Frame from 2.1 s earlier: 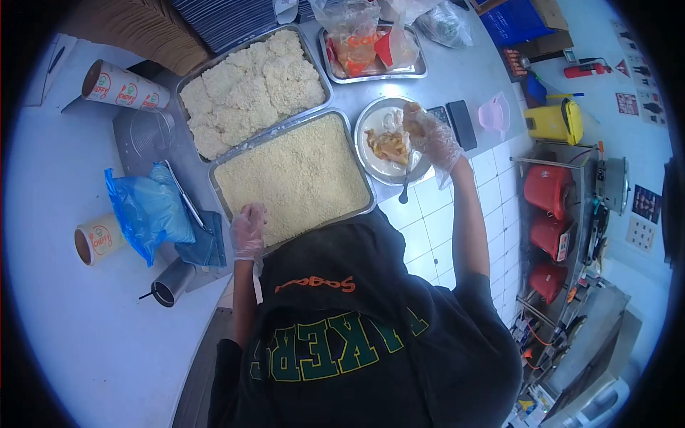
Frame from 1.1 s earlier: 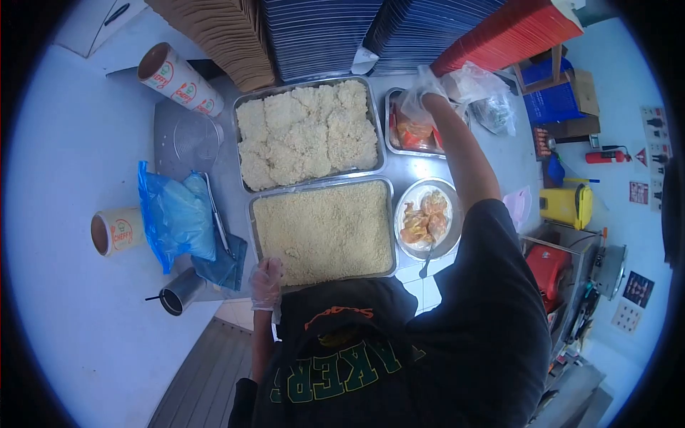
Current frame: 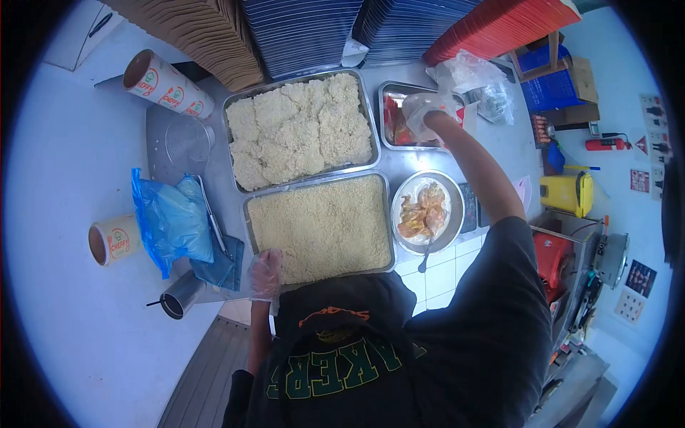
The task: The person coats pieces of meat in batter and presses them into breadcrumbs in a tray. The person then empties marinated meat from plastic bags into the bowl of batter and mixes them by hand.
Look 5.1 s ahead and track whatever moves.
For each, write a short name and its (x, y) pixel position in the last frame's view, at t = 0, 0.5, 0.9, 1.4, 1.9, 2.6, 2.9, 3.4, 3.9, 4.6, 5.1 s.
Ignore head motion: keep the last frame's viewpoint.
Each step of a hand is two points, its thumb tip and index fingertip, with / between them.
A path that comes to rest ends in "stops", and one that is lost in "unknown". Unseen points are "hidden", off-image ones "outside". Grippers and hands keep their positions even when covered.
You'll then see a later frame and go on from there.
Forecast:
clear plastic bag of marinated meat: (418, 116) (420, 116) (422, 111) (426, 104) (435, 98) (441, 97) (444, 97) (426, 101) (426, 101) (426, 101) (422, 107)
marinated meat piece: hidden hidden hidden (430, 104) (440, 99) (456, 92) (460, 90) (491, 179) (431, 206) stops
left hand: (274, 252)/(277, 256) (276, 254)/(277, 258) (274, 252)/(275, 256) (274, 252)/(276, 254) (274, 253)/(274, 254) (280, 253)/(279, 256) (277, 253)/(277, 254) (290, 258)/(288, 262) (286, 258)/(285, 258) (289, 254)/(287, 258) (275, 262)/(276, 268)
right hand: (413, 115)/(412, 110) (414, 122)/(414, 116) (414, 121)/(413, 114) (436, 106)/(434, 98) (440, 101)/(437, 92) (459, 84)/(454, 80) (467, 84)/(463, 75) (502, 180)/(496, 164) (439, 218)/(449, 209) (464, 98)/(460, 89) (411, 105)/(407, 101)

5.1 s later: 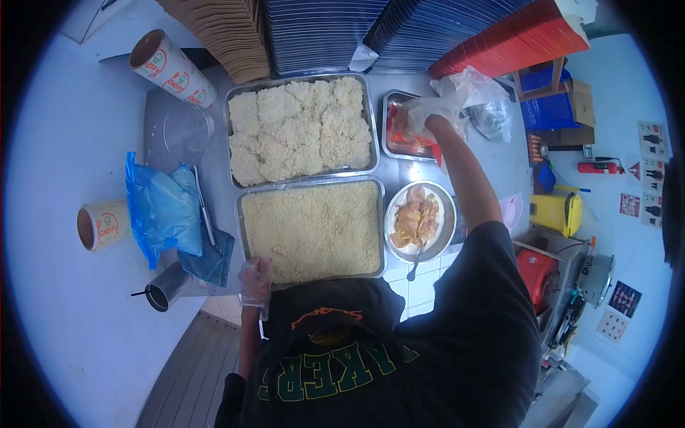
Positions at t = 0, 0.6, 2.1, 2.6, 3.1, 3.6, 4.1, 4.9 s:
clear plastic bag of marinated meat: (424, 118) (423, 118) (440, 109) (438, 118) (435, 122) (432, 126) stops
marinated meat piece: hidden (409, 122) (441, 119) (452, 119) (444, 222) (427, 225) (424, 225) (422, 228)
left hand: (266, 260)/(266, 266) (263, 256)/(263, 261) (425, 109)/(427, 84) (414, 115)/(415, 90) (348, 173)/(344, 164) (420, 335)/(421, 330) (416, 365)/(418, 363) (372, 297)/(368, 292)
right hand: (413, 115)/(409, 111) (418, 119)/(417, 113) (448, 125)/(447, 108) (462, 118)/(468, 105) (447, 225)/(450, 212) (416, 237)/(414, 227) (410, 230)/(423, 216) (408, 245)/(409, 241)

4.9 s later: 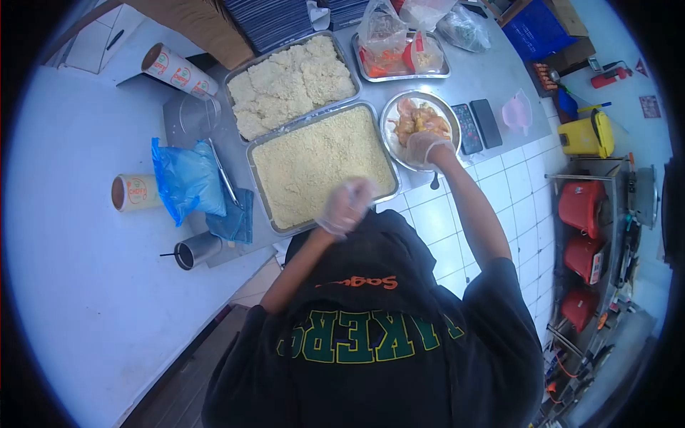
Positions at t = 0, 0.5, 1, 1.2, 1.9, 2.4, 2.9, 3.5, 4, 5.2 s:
marinated meat piece: (421, 132) (426, 131) (425, 144) (423, 145) (424, 147) (423, 147) (424, 147) (424, 145) (431, 127) (426, 143)
left hand: (370, 187)/(369, 188) (293, 194)/(286, 187) (297, 196)/(293, 189) (298, 195)/(293, 190) (325, 127)/(329, 125) (388, 30)/(390, 37) (371, 48)/(352, 47) (373, 72)/(370, 67) (351, 71)/(336, 58) (299, 196)/(297, 194)
right hand: (412, 151)/(414, 150) (432, 136)/(436, 116) (430, 151)/(435, 141) (428, 152)/(434, 144) (427, 152)/(433, 147) (427, 153)/(433, 143) (426, 154)/(434, 142) (428, 153)/(435, 143) (436, 130)/(441, 123) (431, 150)/(431, 130)

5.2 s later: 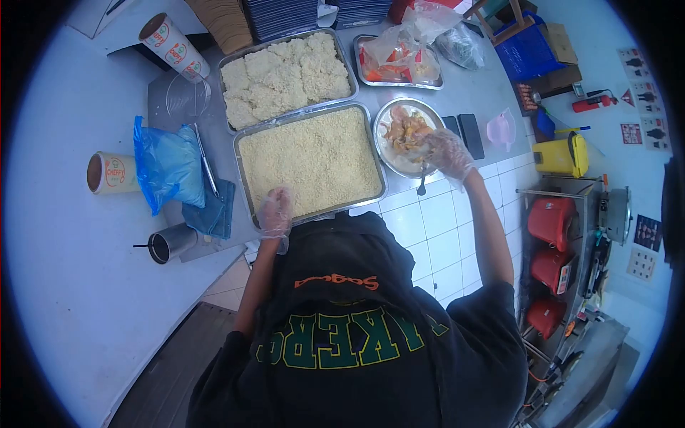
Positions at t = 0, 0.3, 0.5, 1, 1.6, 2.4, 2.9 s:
marinated meat piece: (420, 150) (427, 149) (405, 148) (399, 139) (398, 152) (415, 144) (408, 136)
right hand: (423, 157)/(425, 138) (435, 153)/(433, 140) (405, 152)/(404, 150) (400, 141)/(402, 137) (401, 157)/(403, 145) (420, 149)/(423, 145) (407, 135)/(409, 130)

